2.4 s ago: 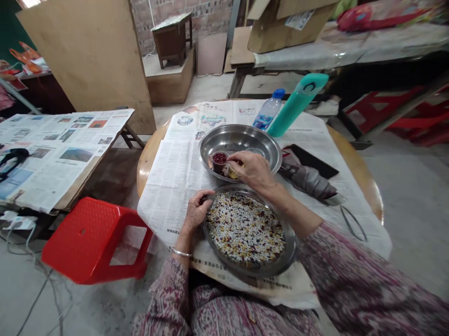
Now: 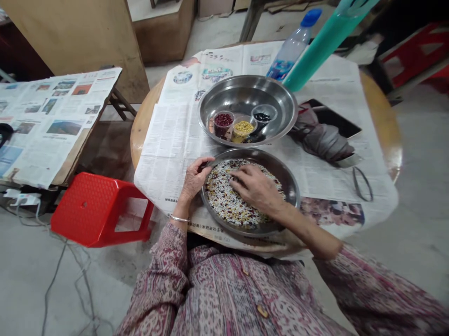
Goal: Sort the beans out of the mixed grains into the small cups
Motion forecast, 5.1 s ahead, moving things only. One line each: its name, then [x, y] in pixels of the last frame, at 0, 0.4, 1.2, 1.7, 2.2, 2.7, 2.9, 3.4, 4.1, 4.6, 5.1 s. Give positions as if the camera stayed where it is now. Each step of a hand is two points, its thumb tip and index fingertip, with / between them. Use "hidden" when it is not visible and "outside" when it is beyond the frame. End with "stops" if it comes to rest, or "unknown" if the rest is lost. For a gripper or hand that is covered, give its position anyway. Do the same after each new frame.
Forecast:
left hand: [210, 168]/[214, 161] [210, 166]/[213, 160] [209, 166]/[211, 158] [209, 161]/[210, 156] [243, 216]/[253, 196] [260, 185]/[269, 180] [256, 198]/[257, 198] [243, 190]/[236, 174] [242, 211]/[245, 195] [245, 178]/[246, 176] [251, 194]/[252, 195]
right hand: [232, 180]/[228, 175] [225, 209]/[220, 210] [230, 206]/[224, 206] [274, 191]/[266, 192] [274, 202]/[264, 198] [276, 205]/[272, 191] [275, 205]/[269, 192] [277, 204]/[269, 192] [281, 205]/[274, 190] stops

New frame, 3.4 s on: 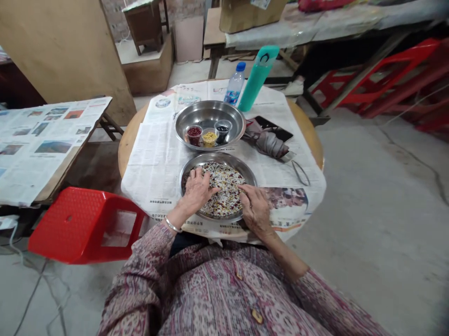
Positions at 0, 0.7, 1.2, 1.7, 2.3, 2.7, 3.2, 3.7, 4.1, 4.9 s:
small bean: hidden hidden hidden hidden hidden hidden hidden [212, 136] [203, 133] [203, 132]
left hand: [218, 188]/[211, 175] [218, 205]/[219, 191] [217, 177]/[218, 176] [224, 191]/[226, 191] [199, 188]/[205, 188] [194, 189]/[199, 187] stops
right hand: [243, 195]/[236, 186] [246, 195]/[239, 184] [246, 194]/[240, 183] [245, 195]/[239, 184] [218, 202]/[214, 202] [212, 181]/[206, 179] [206, 195]/[204, 199] [214, 136]/[208, 137] [205, 134]/[204, 137] [205, 134]/[203, 136]

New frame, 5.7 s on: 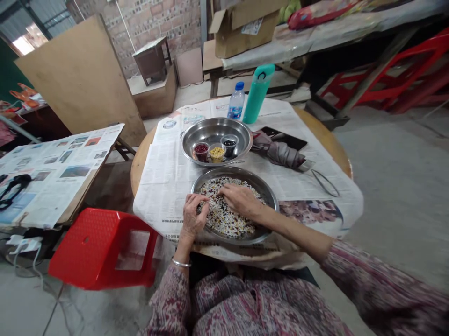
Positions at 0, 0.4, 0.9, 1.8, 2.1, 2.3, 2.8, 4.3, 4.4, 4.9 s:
left hand: [205, 204]/[210, 202] [203, 201]/[203, 192] [204, 201]/[206, 195] [205, 201]/[207, 196] [205, 202]/[208, 197] [204, 201]/[207, 196] [205, 202]/[208, 197] [204, 201]/[209, 198] [204, 201]/[209, 198] [203, 201]/[205, 194]
right hand: [225, 195]/[219, 197] [208, 214]/[207, 211] [217, 206]/[215, 202] [223, 197]/[219, 188] [218, 207]/[212, 209] [211, 220]/[205, 224] [226, 186]/[225, 189] [221, 199]/[221, 202] [225, 218]/[224, 222] [206, 195]/[204, 188]

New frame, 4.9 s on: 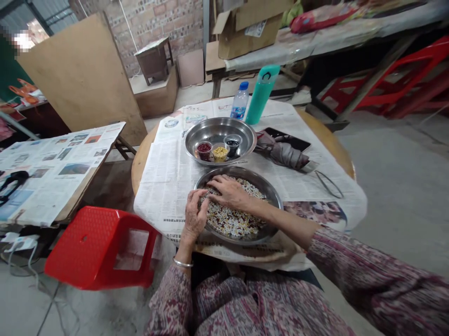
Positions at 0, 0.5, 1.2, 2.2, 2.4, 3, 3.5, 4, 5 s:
left hand: [206, 199]/[208, 193] [206, 199]/[208, 193] [206, 199]/[209, 193] [207, 199]/[210, 195] [207, 200]/[210, 195] [208, 199]/[211, 195] [208, 199]/[211, 196] [208, 200]/[211, 196] [227, 209]/[231, 198]
right hand: [209, 194]/[206, 187] [224, 209]/[219, 210] [228, 205]/[224, 199] [244, 204]/[237, 198] [246, 221]/[240, 209] [228, 198]/[225, 187] [224, 204]/[216, 204] [238, 202]/[229, 204] [239, 208]/[234, 208]

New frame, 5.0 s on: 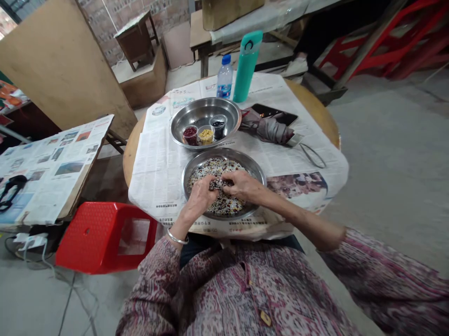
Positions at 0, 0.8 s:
left hand: [215, 191]/[217, 181] [225, 198]/[232, 195]
right hand: [225, 189]/[221, 189] [241, 187]/[229, 187]

